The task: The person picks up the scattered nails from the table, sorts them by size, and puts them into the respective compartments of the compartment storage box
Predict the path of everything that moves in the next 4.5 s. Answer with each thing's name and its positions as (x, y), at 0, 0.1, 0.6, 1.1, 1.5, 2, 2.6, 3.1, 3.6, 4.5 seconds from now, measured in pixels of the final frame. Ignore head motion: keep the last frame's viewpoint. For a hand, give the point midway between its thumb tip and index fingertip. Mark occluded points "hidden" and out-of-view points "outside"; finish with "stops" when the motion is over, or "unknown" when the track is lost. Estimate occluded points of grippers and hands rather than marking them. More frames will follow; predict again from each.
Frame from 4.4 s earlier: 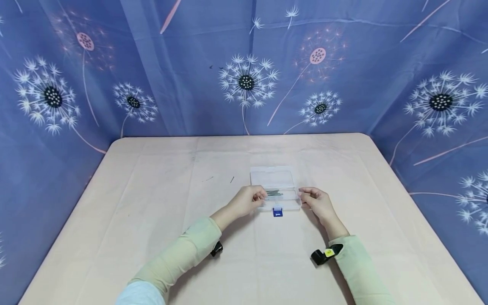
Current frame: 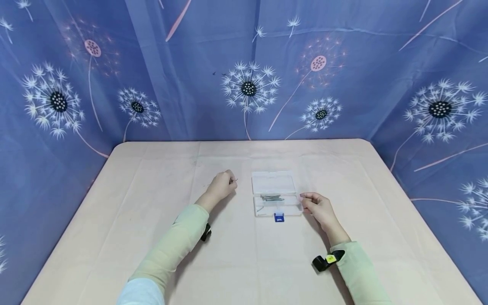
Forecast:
small silver nail: (236, 180) (237, 180) (244, 183) (251, 189) (259, 197) (264, 204) (264, 204) (260, 207) stops
left hand: (236, 183) (236, 183) (243, 185) (252, 191) (260, 198) (266, 203) (267, 204) (258, 197) (243, 186) (216, 179)

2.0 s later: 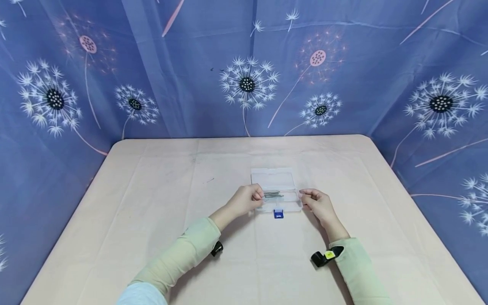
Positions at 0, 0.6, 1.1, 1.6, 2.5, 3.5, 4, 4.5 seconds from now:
left hand: (265, 201) (266, 201) (257, 194) (242, 183) (215, 176) (211, 181) stops

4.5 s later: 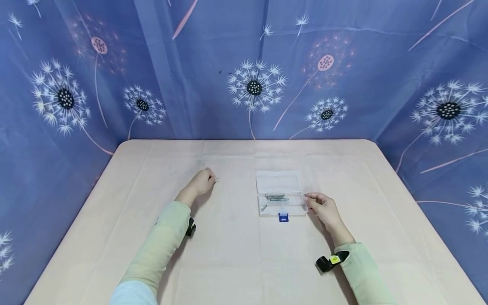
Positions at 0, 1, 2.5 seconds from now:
small silver nail: (217, 179) (236, 177) (266, 202)
left hand: (216, 180) (236, 179) (268, 200)

